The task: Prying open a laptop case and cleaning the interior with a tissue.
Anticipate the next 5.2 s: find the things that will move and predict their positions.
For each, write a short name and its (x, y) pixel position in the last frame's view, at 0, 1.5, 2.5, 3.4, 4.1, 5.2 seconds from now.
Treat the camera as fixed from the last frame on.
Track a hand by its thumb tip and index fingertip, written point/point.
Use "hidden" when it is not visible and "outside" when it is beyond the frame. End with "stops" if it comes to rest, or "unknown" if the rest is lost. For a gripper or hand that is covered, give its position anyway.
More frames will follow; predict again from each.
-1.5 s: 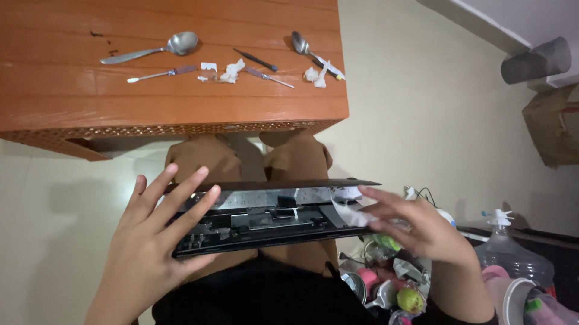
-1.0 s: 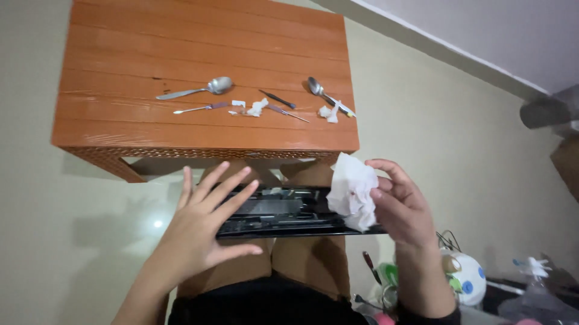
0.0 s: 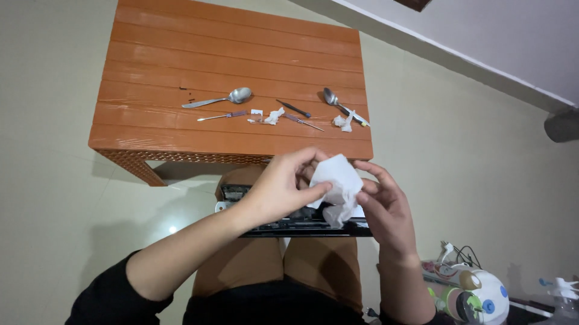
black laptop with loosened case: (291, 215) (281, 208) (279, 208) (276, 211) stops
large crumpled white tissue: (337, 188) (276, 228) (264, 227) (233, 228) (221, 234) (227, 224)
left hand: (327, 190)/(331, 167) (256, 248)/(271, 235) (266, 252)/(258, 228) (239, 243)/(230, 241) (215, 255)/(221, 241) (222, 244)/(223, 237)
right hand: (356, 197)/(357, 164) (304, 254)/(313, 197) (304, 256)/(312, 197) stops

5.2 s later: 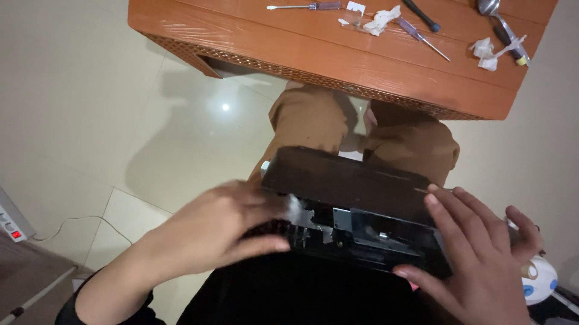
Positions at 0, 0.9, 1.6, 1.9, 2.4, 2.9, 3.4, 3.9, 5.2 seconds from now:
black laptop with loosened case: (364, 213) (361, 211) (359, 213) (359, 214) (356, 214) (357, 212) (358, 214) (360, 219) (370, 226)
large crumpled white tissue: (295, 209) (268, 196) (270, 195) (271, 195) (272, 195) (271, 194) (252, 196) (227, 187) (310, 248)
left hand: (286, 247)/(285, 219) (239, 211)/(265, 199) (258, 203)/(268, 191) (257, 207)/(266, 195) (256, 206)/(267, 189) (256, 204)/(266, 188) (235, 198)/(256, 193) (214, 194)/(222, 170) (291, 255)/(296, 249)
right hand: (389, 276)/(428, 198) (391, 272)/(429, 198) (387, 274)/(425, 200) (387, 276)/(424, 200) (391, 272)/(427, 196) (390, 269)/(425, 194) (393, 267)/(431, 190) (400, 263)/(438, 188) (388, 277)/(427, 205)

